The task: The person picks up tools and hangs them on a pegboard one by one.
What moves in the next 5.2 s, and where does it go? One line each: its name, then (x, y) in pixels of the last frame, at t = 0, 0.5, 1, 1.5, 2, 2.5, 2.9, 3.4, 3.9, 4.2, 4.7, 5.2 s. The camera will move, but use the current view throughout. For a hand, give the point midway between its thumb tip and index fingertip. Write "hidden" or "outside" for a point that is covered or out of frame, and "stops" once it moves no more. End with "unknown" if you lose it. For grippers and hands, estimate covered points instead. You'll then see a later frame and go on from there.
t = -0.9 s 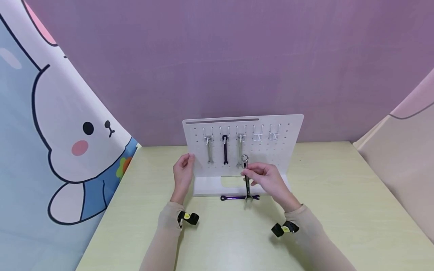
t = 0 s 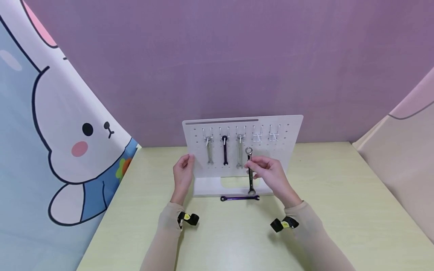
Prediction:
silver combination wrench: (251, 172) (253, 168) (255, 166) (258, 165) (258, 164) (258, 164) (258, 163) (259, 162) (259, 159) (258, 158) (258, 157) (257, 155)
right hand: (247, 162) (251, 158) (252, 156) (255, 154) (256, 153) (256, 153) (255, 152) (255, 151) (256, 149) stops

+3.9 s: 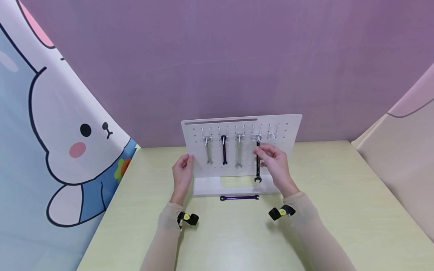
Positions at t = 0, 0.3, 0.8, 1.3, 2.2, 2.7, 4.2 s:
right hand: (255, 149) (255, 148) (254, 146) (254, 146) (252, 153) (252, 158) (253, 163)

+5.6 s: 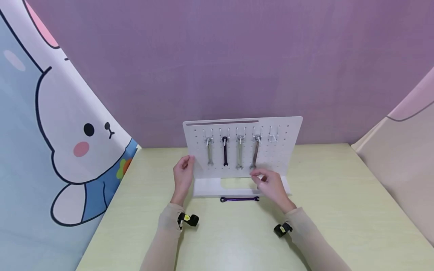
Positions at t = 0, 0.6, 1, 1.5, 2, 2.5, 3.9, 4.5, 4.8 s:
purple combination wrench: (240, 199) (240, 199) (240, 199) (240, 203) (241, 208) (241, 210) (245, 219) (244, 215) (244, 212)
right hand: (250, 177) (245, 189) (244, 198) (242, 205) (241, 212) (242, 213) (245, 224) (244, 219) (243, 217)

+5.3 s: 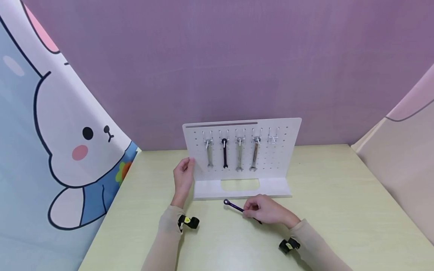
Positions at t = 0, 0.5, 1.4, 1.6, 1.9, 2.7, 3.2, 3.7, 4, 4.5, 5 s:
purple combination wrench: (243, 211) (242, 208) (241, 201) (242, 199) (244, 194) (249, 183) (251, 180) (254, 176) (256, 174) (258, 171) (261, 170)
right hand: (243, 216) (242, 213) (241, 207) (241, 205) (244, 200) (248, 189) (250, 185) (253, 181) (254, 179) (256, 175) (260, 174)

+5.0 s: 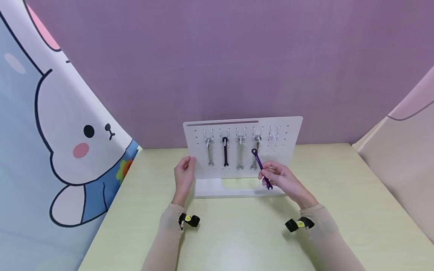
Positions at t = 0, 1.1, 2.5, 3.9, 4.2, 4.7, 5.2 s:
purple combination wrench: (262, 169) (268, 162) (276, 159) (276, 157) stops
right hand: (261, 173) (264, 164) (274, 159) (275, 156) (275, 155) (274, 154) (271, 153)

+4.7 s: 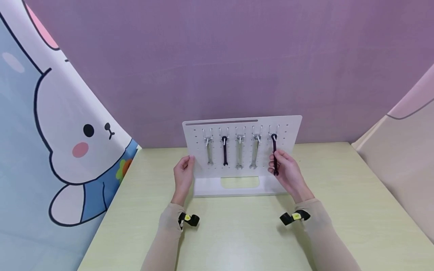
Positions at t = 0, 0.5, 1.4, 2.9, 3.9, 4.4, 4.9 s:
right hand: (273, 153) (270, 152) (270, 152) (269, 159) stops

